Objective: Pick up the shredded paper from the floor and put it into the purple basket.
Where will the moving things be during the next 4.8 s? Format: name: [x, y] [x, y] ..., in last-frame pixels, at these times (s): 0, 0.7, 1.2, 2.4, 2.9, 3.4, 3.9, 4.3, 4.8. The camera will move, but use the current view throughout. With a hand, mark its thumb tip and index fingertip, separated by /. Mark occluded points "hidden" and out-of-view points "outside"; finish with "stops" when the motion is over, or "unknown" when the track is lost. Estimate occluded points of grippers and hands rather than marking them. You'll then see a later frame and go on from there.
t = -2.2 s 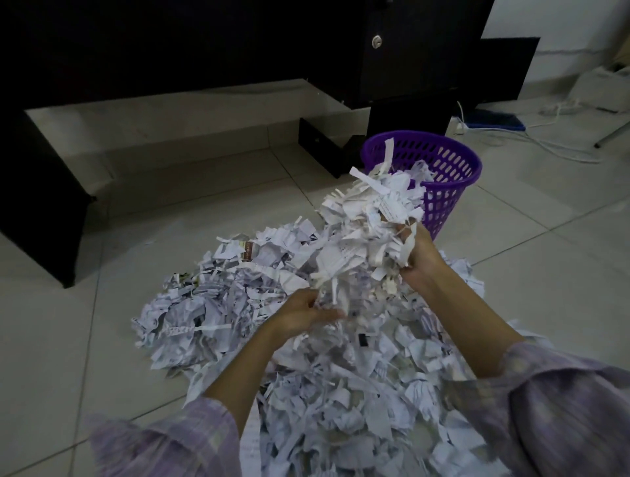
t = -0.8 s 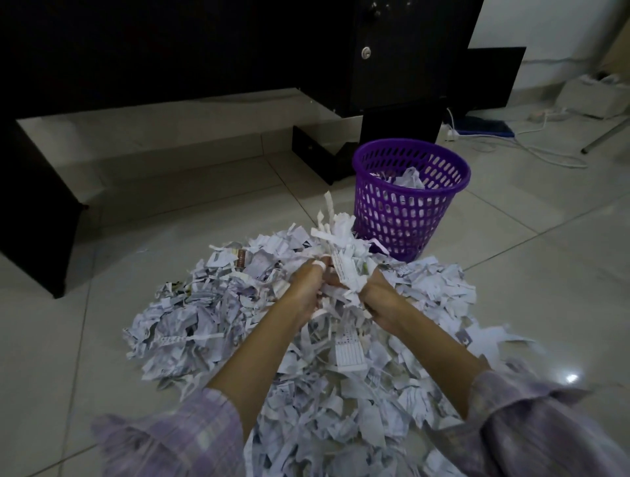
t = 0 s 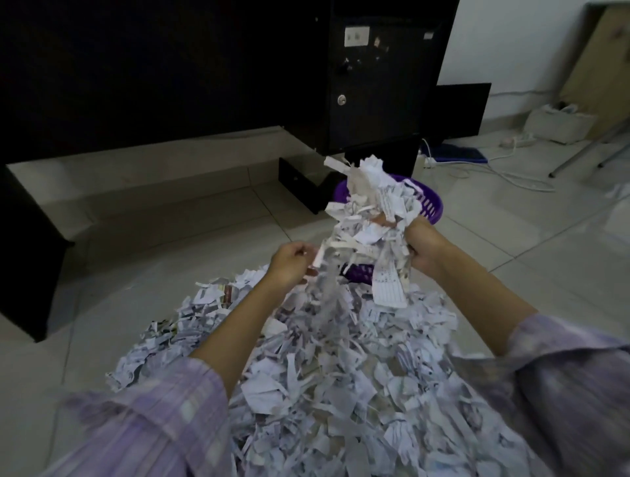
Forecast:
bunch of shredded white paper: [372, 216] [398, 155] [373, 202] [375, 223] [378, 218] [381, 213] [373, 213] stops
left hand: [314, 249]/[320, 252] [371, 185]/[368, 188] [363, 210]/[362, 200] [374, 216]/[371, 209] unknown
right hand: [382, 226]/[377, 214] [412, 160]/[418, 144] [381, 225]/[385, 198] [381, 245]/[369, 241] unknown

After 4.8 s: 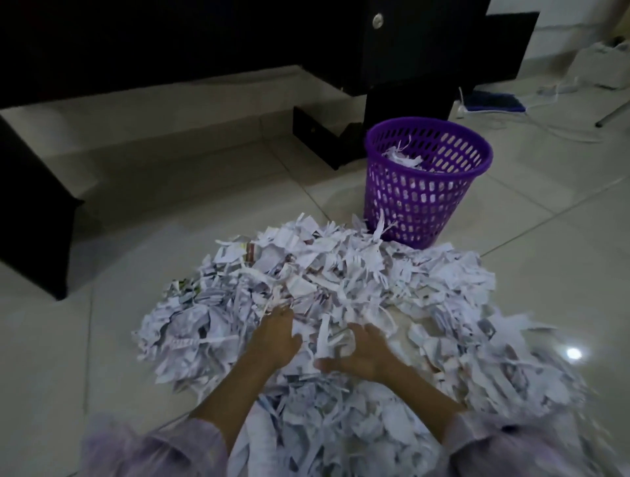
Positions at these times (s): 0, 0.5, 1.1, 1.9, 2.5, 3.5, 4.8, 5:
bunch of shredded white paper: [320, 339] [315, 350] [329, 286] [308, 291] [309, 300] [329, 278] [326, 282] [313, 273]
left hand: [301, 329]/[289, 307] [307, 344]/[309, 341] [333, 267]/[305, 268] [303, 274]/[288, 270] [299, 276]/[283, 277] [325, 246]/[346, 263] [348, 273]/[331, 267] [327, 255]/[317, 252]
right hand: [314, 363]/[349, 322] [321, 367]/[323, 346] [326, 297]/[335, 271] [309, 310]/[340, 270] [320, 326]/[323, 314] [320, 289]/[323, 272] [314, 308]/[320, 278] [309, 334]/[339, 275]

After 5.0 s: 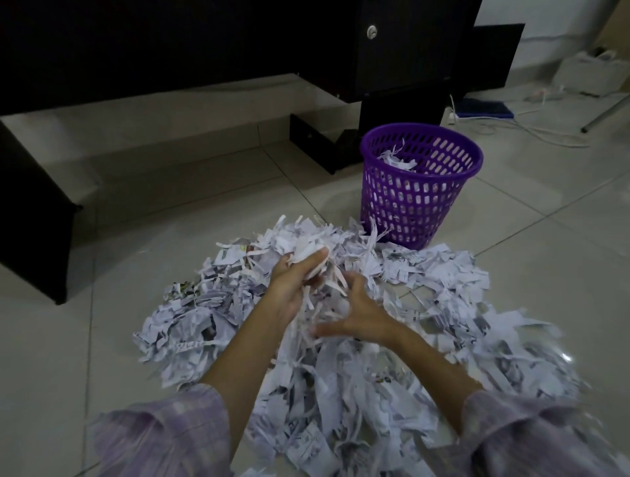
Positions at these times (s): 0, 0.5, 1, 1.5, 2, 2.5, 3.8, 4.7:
bunch of shredded white paper: [315, 270] [316, 286] [338, 284] [322, 280] [315, 276] [331, 277] [355, 261] [430, 130]
left hand: [328, 253]/[318, 251] [314, 260]/[297, 255] [355, 260]/[334, 269] [318, 272]/[318, 267] [296, 257]/[295, 252] [329, 275]/[310, 271] [330, 271]/[338, 258] [389, 168]/[388, 152]
right hand: [312, 330]/[340, 273] [341, 297]/[343, 299] [340, 270]/[335, 269] [313, 314]/[343, 268] [346, 319]/[345, 325] [359, 251]/[341, 270] [351, 259]/[350, 262] [416, 141]/[423, 136]

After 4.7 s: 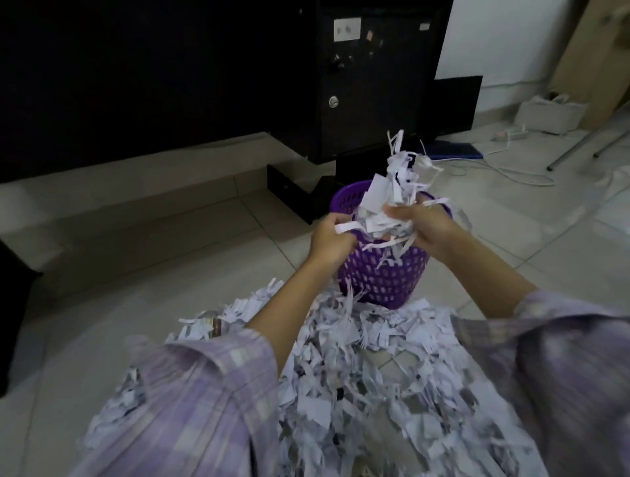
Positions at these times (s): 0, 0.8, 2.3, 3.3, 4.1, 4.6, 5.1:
bunch of shredded white paper: [392, 202] [372, 219] [378, 222] stops
bunch of shredded white paper: hidden hidden hidden [269, 376] [275, 388] [270, 376] [250, 340]
left hand: [354, 239]/[353, 222] [367, 226]/[360, 217] [323, 230]/[321, 229] [250, 382]/[247, 378] [272, 366]/[275, 362] [284, 380]/[276, 361] [263, 356]/[263, 347]
right hand: [380, 211]/[389, 201] [370, 238]/[371, 226] [381, 202]/[366, 207] [273, 391]/[278, 351] [289, 407]/[281, 393] [272, 412]/[275, 354] [261, 359]/[263, 336]

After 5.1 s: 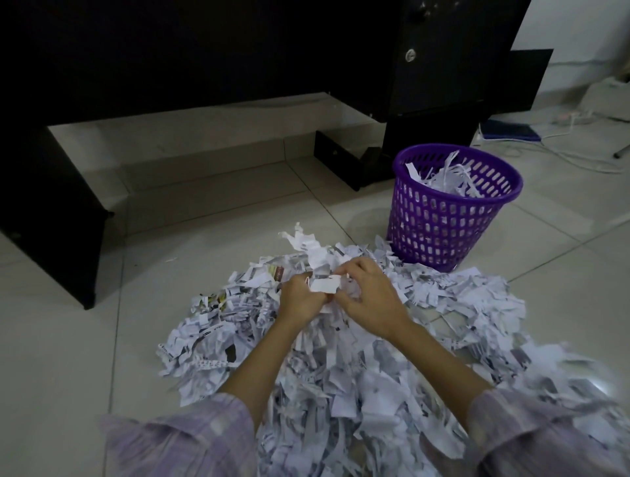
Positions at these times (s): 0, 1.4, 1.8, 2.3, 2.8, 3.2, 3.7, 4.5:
bunch of shredded white paper: [321, 275] [345, 309] [357, 301] [367, 271] [367, 276] [360, 284] [383, 266] [468, 150]
left hand: [330, 292]/[330, 285] [348, 289]/[323, 276] [380, 324]/[329, 261] [378, 314]/[366, 293] [341, 288]/[343, 283] [332, 292]/[331, 281] [355, 269]/[360, 269] [444, 149]/[436, 146]
right hand: [335, 289]/[333, 273] [352, 276]/[326, 295] [352, 284]/[347, 289] [376, 243]/[348, 248] [385, 251]/[371, 257] [373, 266]/[352, 272] [395, 250]/[381, 256] [470, 136]/[484, 122]

